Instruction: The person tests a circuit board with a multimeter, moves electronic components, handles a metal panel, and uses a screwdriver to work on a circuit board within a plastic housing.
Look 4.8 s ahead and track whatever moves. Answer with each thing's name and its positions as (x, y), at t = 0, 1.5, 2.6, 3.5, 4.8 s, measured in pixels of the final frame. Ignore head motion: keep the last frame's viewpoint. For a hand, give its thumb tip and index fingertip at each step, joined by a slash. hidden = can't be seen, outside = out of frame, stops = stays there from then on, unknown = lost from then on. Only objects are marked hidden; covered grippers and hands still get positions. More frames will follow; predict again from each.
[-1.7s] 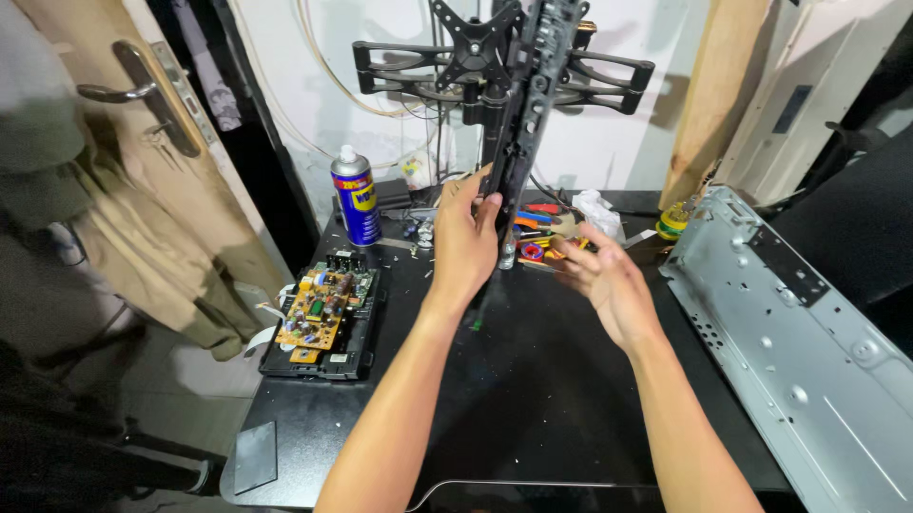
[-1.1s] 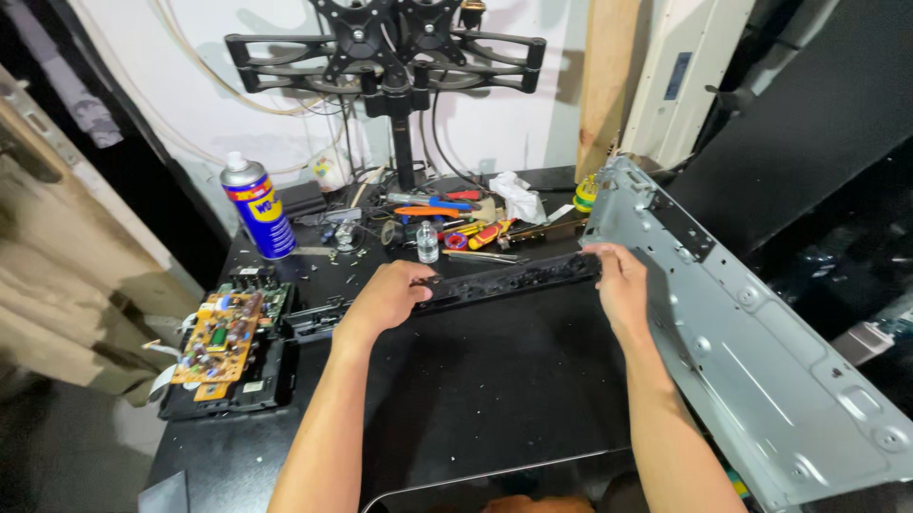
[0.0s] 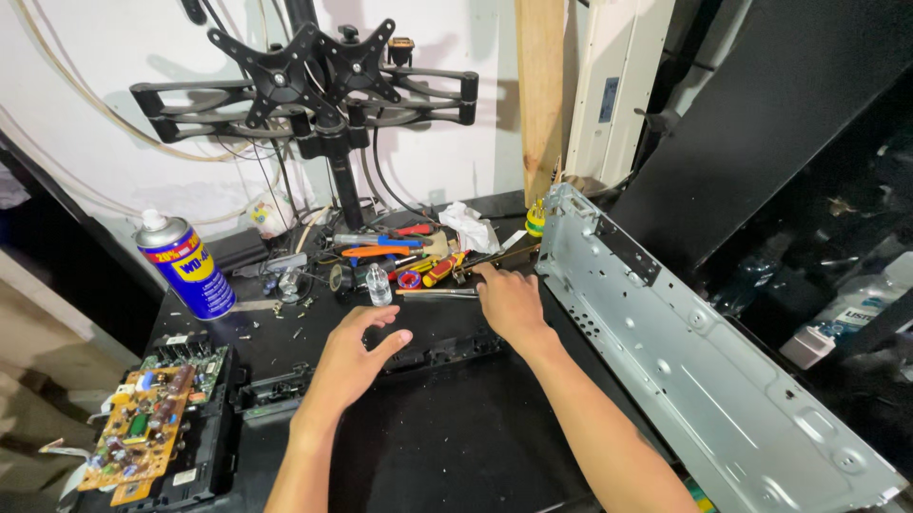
narrow green circuit board with ribbon cable: (492, 258) (486, 247) (457, 267) (464, 336) (465, 341)
left hand: (408, 339)/(397, 311) (411, 324)/(406, 309) (371, 301)/(364, 283) (389, 362)/(386, 350) (392, 368)/(386, 348)
right hand: (481, 283)/(480, 271) (467, 256)/(487, 237) (558, 235)/(534, 232) (548, 323)/(539, 310) (537, 328)/(538, 323)

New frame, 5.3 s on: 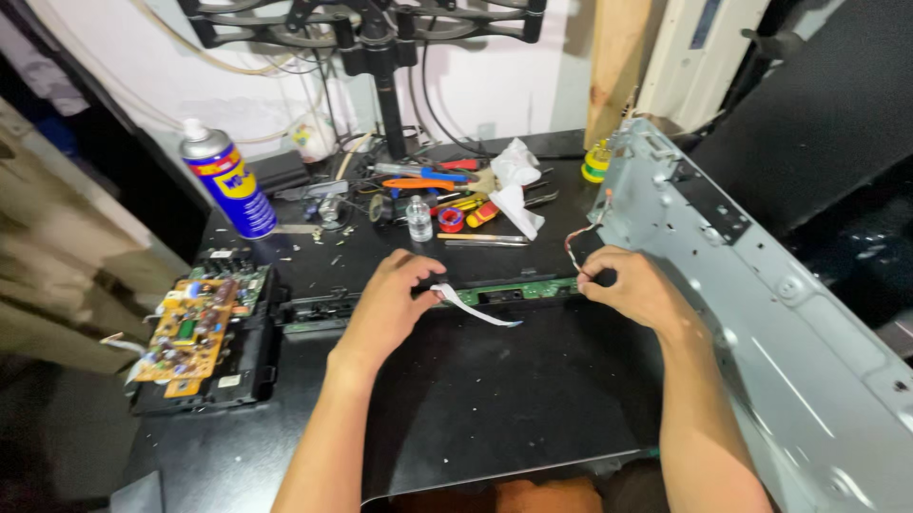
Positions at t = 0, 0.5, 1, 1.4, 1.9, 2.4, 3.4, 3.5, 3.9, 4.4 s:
narrow green circuit board with ribbon cable: (502, 292) (504, 291) (504, 293) (501, 294) (521, 295) (518, 293) (494, 287) stops
crumpled white tissue: (515, 182) (515, 182) (515, 182) (515, 182) (515, 182) (515, 182) (515, 182) (515, 182) (498, 150) (508, 159)
left hand: (437, 297)/(437, 273) (434, 283)/(437, 275) (435, 288)/(436, 279) (450, 297)/(437, 290) (472, 313)/(474, 299) (472, 316)/(472, 301) (355, 237)/(352, 228) (361, 235)/(359, 229) (472, 274)/(471, 271) (458, 268)/(459, 260)
right hand: (582, 287)/(586, 280) (584, 284)/(580, 269) (579, 284)/(576, 272) (578, 285)/(575, 275) (591, 273)/(590, 270) (587, 277)/(583, 274) (500, 230)/(504, 217) (486, 217)/(484, 201) (484, 166)/(487, 153) (496, 167)/(493, 155)

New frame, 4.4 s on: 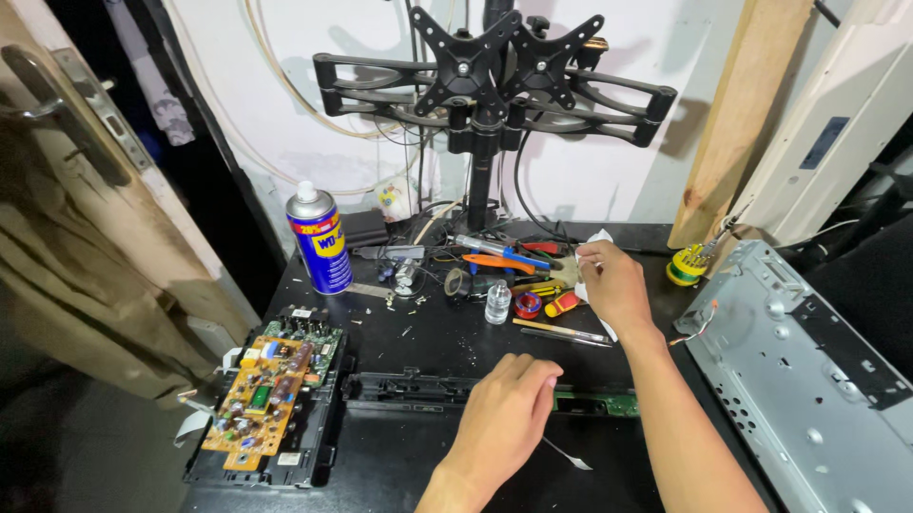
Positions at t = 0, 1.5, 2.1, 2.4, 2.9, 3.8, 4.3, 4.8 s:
crumpled white tissue: (595, 256) (623, 300) (639, 322) stops
red and yellow screwdriver: (566, 302) (566, 302) (565, 307) (561, 306) (569, 279) (484, 289) (522, 274) (607, 299)
left hand: (551, 381)/(554, 374) (534, 372)/(535, 361) (531, 367)/(530, 355) (532, 367)/(531, 356) (525, 360)/(524, 350) (341, 311)/(343, 295) (417, 312)/(411, 292) (500, 336)/(504, 319)
right hand: (585, 265)/(582, 252) (635, 268)/(640, 275) (576, 316)/(566, 299) (575, 323)/(561, 297) (577, 299)/(565, 274) (493, 293)/(494, 276) (543, 271)/(548, 250) (638, 294)/(643, 271)

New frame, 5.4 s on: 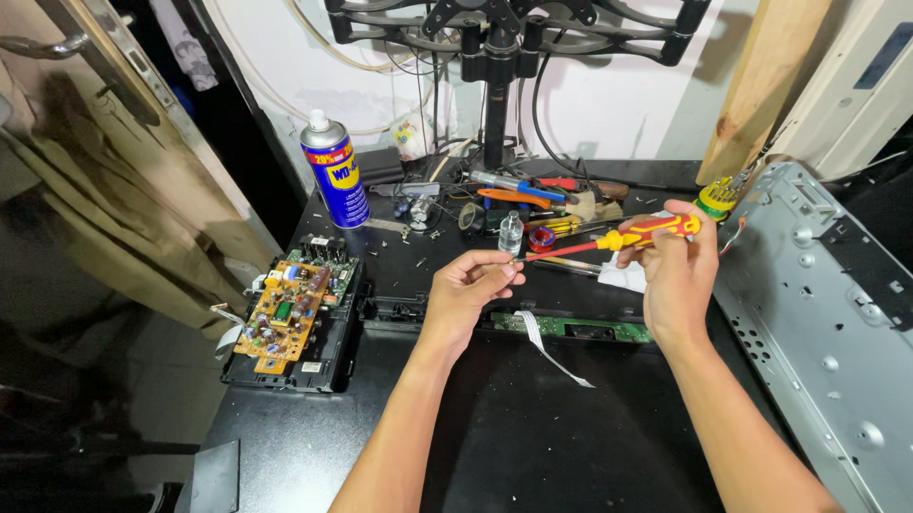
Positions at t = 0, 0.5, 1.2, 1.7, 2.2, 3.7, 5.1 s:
red and yellow screwdriver: (631, 235) (633, 228) (552, 267) (553, 271) (521, 269) (504, 272) (514, 270)
small metal screw: (519, 259) (516, 271) (511, 321) (508, 326) stops
left hand: (508, 268)/(511, 258) (518, 286)/(507, 251) (491, 344)/(486, 321) stops
right hand: (662, 229)/(668, 205) (659, 219)/(695, 201) (579, 268)/(617, 225) (576, 271)/(614, 229) (545, 265)/(563, 219) (523, 251)/(533, 218) (515, 251)/(543, 213)

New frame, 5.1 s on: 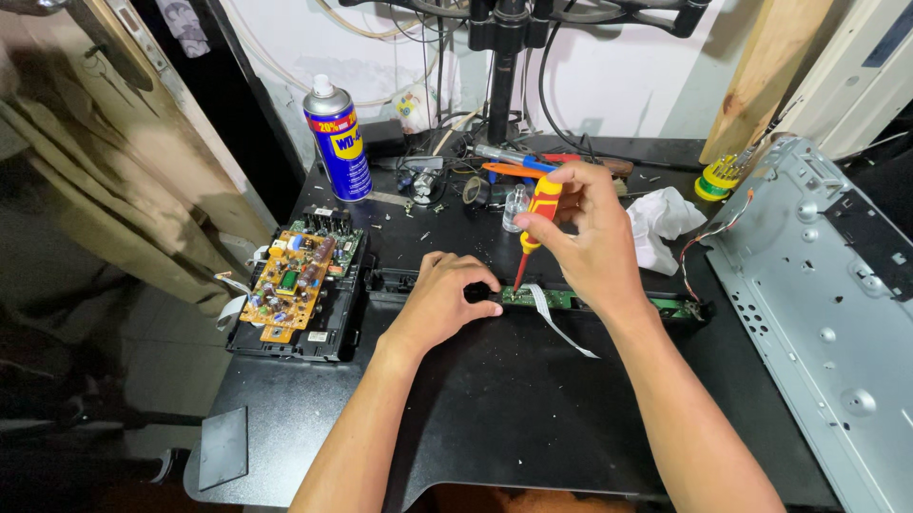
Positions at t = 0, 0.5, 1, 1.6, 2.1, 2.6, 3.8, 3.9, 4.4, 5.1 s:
right hand: (524, 217)/(553, 179) (515, 216)/(552, 183) (520, 218)/(545, 182) (530, 227)/(532, 191) (527, 219)/(535, 185) (519, 221)/(549, 184) (528, 229)/(538, 194) (524, 224)/(558, 191) (521, 227)/(544, 188) (528, 224)/(532, 190)

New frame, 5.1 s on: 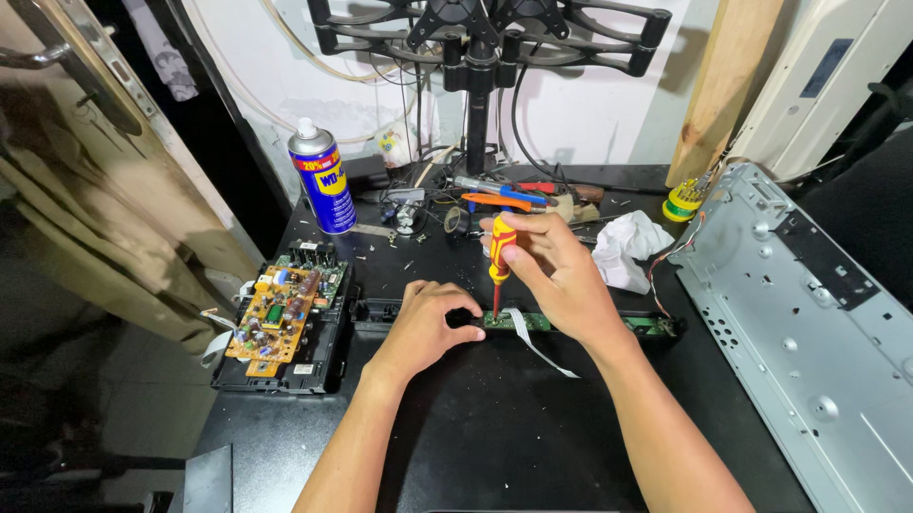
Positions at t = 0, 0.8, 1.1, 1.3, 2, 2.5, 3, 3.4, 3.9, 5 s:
right hand: (507, 255)/(510, 223) (496, 255)/(522, 224) (506, 254)/(507, 221) (500, 249)/(531, 221) (502, 255)/(515, 219) (500, 254)/(513, 218) (505, 258)/(508, 222) (494, 253)/(519, 218) stops

